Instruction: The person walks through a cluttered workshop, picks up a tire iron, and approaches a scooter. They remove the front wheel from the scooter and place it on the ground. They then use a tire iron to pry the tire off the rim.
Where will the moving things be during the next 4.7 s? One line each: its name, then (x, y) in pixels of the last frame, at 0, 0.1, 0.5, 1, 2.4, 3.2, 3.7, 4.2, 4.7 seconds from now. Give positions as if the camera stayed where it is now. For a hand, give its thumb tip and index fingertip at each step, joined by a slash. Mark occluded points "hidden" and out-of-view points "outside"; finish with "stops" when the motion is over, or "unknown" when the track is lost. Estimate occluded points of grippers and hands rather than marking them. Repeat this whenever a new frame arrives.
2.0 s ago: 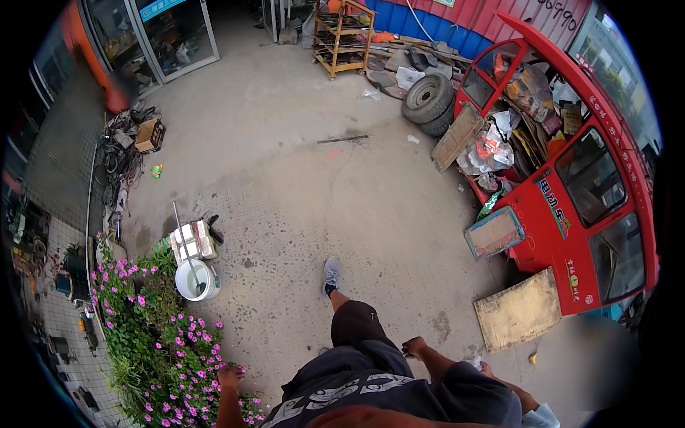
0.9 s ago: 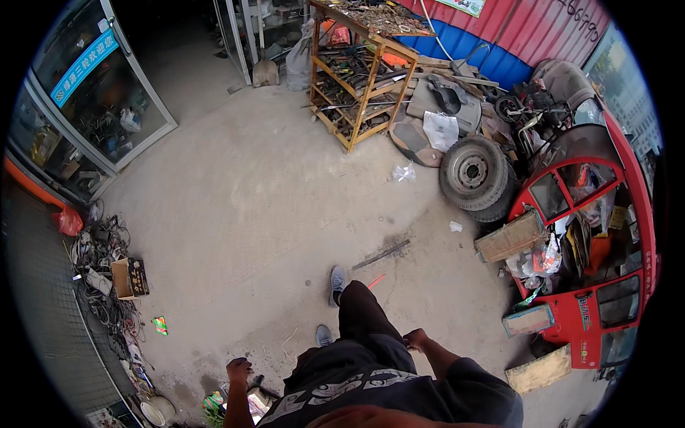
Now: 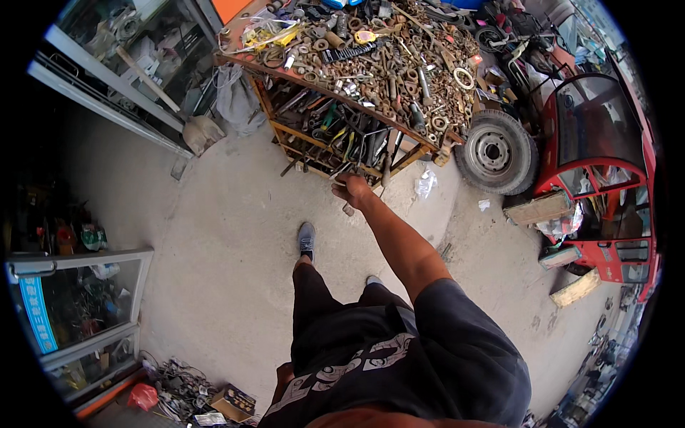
yellow-handled pliers: (341, 139) (341, 139) (341, 148) (331, 161) (496, 408) (538, 409) (548, 403) (563, 398) (568, 399)
left hand: (289, 359)/(292, 362) (267, 349)/(270, 353) (234, 333)/(229, 337) (226, 286)/(227, 290) (498, 305)/(495, 305) (525, 334)/(523, 333) (565, 347)/(564, 346) (557, 354)/(557, 354) (583, 356)/(583, 356)
right hand: (340, 174)/(336, 174) (342, 166)/(339, 165) (347, 152)/(346, 162) (330, 189)/(327, 204) (488, 402)/(483, 405) (534, 404)/(531, 406) (545, 400)/(544, 402) (560, 396)/(559, 398) (567, 396)/(566, 398)

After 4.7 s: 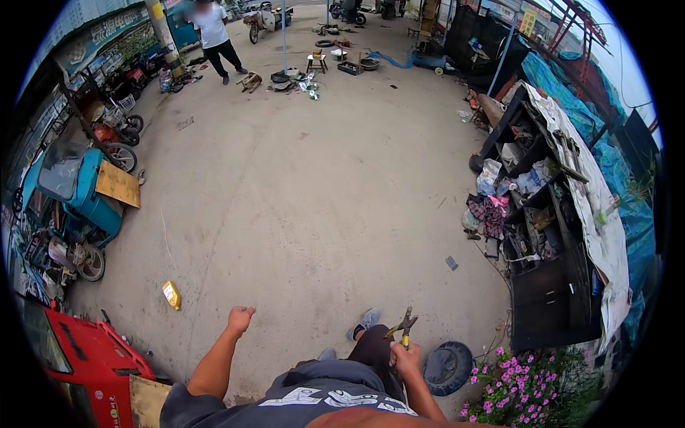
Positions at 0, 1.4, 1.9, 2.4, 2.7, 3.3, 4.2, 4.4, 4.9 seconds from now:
yellow-handled pliers: (405, 326) (423, 86) (424, 60) (425, 47) (418, 37) (413, 29) (411, 20) (411, 21) (405, 16)
left hand: (253, 307)/(248, 319) (342, 117)/(341, 117) (362, 107)/(359, 110) (371, 50)/(372, 52) (373, 75)/(374, 77) (373, 41)/(372, 43) (383, 34)/(384, 36) (377, 30)/(377, 32) (374, 21)/(374, 23)
right hand: (393, 343)/(395, 351) (420, 89)/(422, 90) (422, 62)/(423, 62) (422, 49)/(423, 49) (417, 38)/(419, 38) (412, 29)/(413, 29) (411, 20)/(411, 20) (410, 21)/(411, 21) (404, 17)/(405, 17)

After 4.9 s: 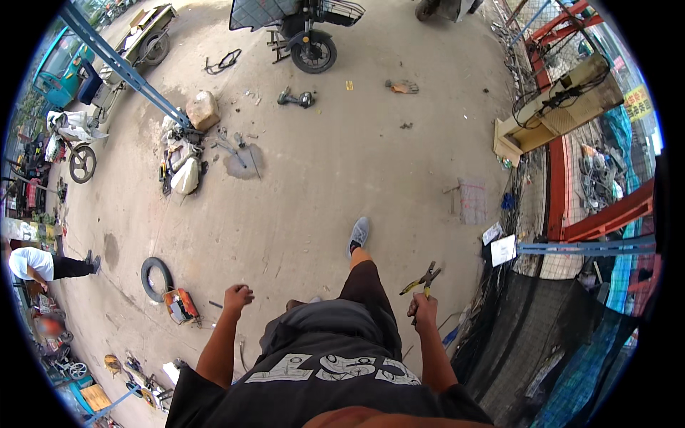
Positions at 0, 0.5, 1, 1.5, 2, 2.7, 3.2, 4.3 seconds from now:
yellow-handled pliers: (426, 280) (433, 128) (413, 65) (368, 59) (337, 87) (313, 78) stops
black scooter with wire basket and quilted cover: (300, 15) (300, 15) (300, 15) (300, 15) (300, 15) (310, 32) stops
left hand: (245, 289)/(248, 289) (293, 251)/(294, 255) (290, 93)/(292, 99) (321, 87)/(322, 94) (330, 56)/(328, 60) (334, 52)/(316, 57) (331, 55)/(316, 58) (328, 53)/(311, 58)
right hand: (415, 294)/(416, 303) (430, 143)/(435, 152) (413, 73)/(414, 79) (371, 59)/(372, 64) (337, 87)/(336, 92) (319, 82)/(313, 81) (314, 80)/(310, 80) (312, 81)/(310, 80)

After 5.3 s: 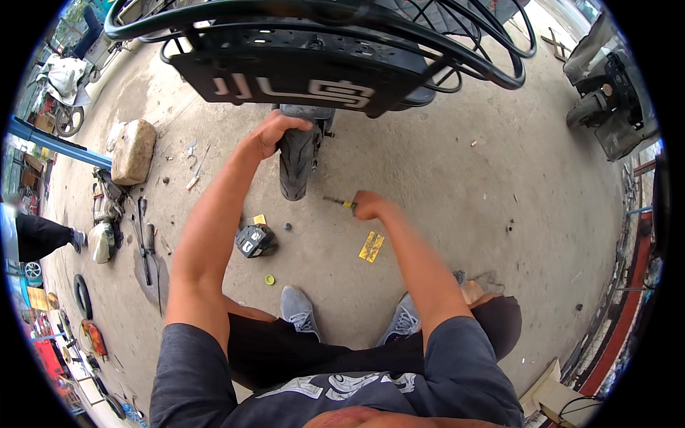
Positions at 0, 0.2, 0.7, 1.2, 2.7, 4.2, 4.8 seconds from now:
yellow-handled pliers: (346, 203) (362, 168) (345, 156) (334, 154) (328, 153) (355, 165) (358, 165)
scooter front wheel with black tire: (298, 155) (287, 154) (277, 147) stops
dark metal axle bolt: (329, 135) (329, 135) (329, 135) (308, 138) (306, 139) (320, 143) (322, 144)
black scooter with wire basket and quilted cover: (310, 59) (285, 56) (269, 50) (257, 45) (247, 48) stops
left hand: (308, 125)/(311, 120) (291, 124)/(298, 115) (267, 115)/(278, 104) (257, 115)/(270, 101) (270, 105)/(277, 99) (261, 110)/(272, 100) (268, 106)/(271, 102)
right hand: (362, 210)/(359, 206) (377, 181)/(371, 171) (362, 172)/(353, 162) (350, 170)/(346, 165) (350, 170)/(345, 166) (375, 186)/(363, 182) (381, 187)/(367, 188)

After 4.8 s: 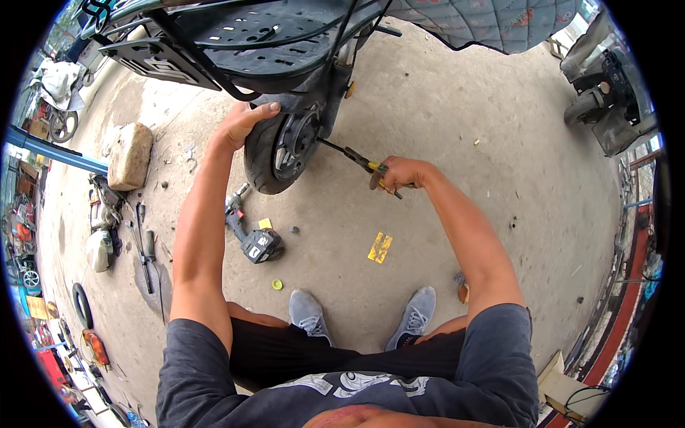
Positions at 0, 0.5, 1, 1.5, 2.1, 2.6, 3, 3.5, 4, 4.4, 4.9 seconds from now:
yellow-handled pliers: (371, 167) (370, 166) (424, 211) (425, 245) stops
scooter front wheel with black tire: (281, 147) (279, 145) (282, 145) (284, 144) (286, 151) (285, 154) (281, 157) (275, 158) (273, 157) stops
dark metal axle bolt: (333, 146) (332, 145) (385, 190) (367, 235) stops
round drum brake plate: (303, 136) (303, 136) (303, 136) (303, 136) (303, 136) (303, 136) (303, 136) (303, 136) (303, 136) (303, 136) (291, 152)
black scooter with wire basket and quilted cover: (273, 45) (273, 45) (273, 45) (273, 45) (287, 42) (280, 38) (279, 39) (282, 47) stops
left hand: (276, 107)/(278, 102) (273, 103)/(275, 99) (275, 101)/(278, 101) (280, 104)/(280, 105) (303, 137)/(288, 109) (288, 150)/(284, 126) (276, 165)/(273, 136) (260, 164)/(246, 126) (255, 164)/(243, 129) (252, 165)/(235, 132) (256, 165)/(241, 132)
right hand: (390, 188)/(376, 188) (395, 188)/(383, 187) (443, 227)/(431, 226) (408, 66)/(396, 44) (321, 39)/(363, 25) (329, 31)/(352, 22) (322, 33)/(354, 20) (296, 24)/outside (416, 40)/(406, 41) (335, 146)/(341, 146) (283, 168)/(288, 160)

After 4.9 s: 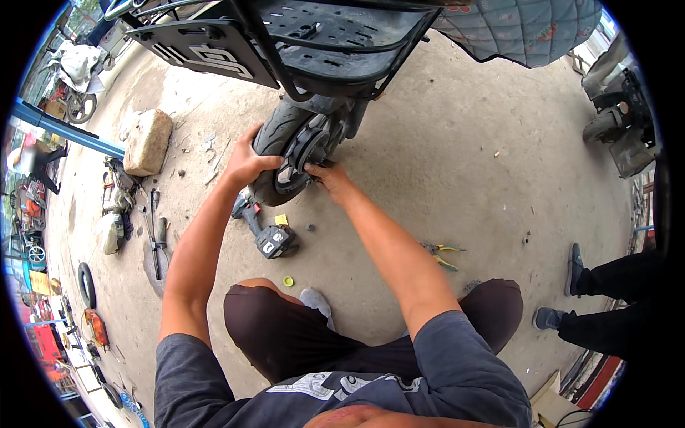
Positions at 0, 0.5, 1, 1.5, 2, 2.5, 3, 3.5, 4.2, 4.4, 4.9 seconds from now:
scooter front wheel with black tire: (291, 152) (289, 152) (289, 153) (292, 153) (304, 159) (294, 203) (290, 215) (292, 219) (296, 218) (301, 218) (303, 219)
round drum brake plate: (315, 151) (322, 159) (334, 163) (342, 162) stops
black scooter with wire basket and quilted cover: (321, 48) (321, 48) (321, 48) (321, 48) (314, 47) (320, 49) (335, 34) (392, 43) (405, 37) (415, 37) (414, 31)
left hand: (278, 161)/(264, 126) (277, 160)/(265, 125) (275, 162)/(262, 126) (279, 160)/(268, 125) (301, 177)/(288, 146) (286, 197)/(282, 183) (284, 208)/(280, 195) (290, 207)/(288, 198) (288, 196)/(292, 195) (296, 198)/(297, 198) (302, 198)/(298, 201)
right hand: (304, 166)/(309, 158) (317, 180)/(321, 171) (335, 185)/(352, 165) (505, 29)/(491, 27) unknown

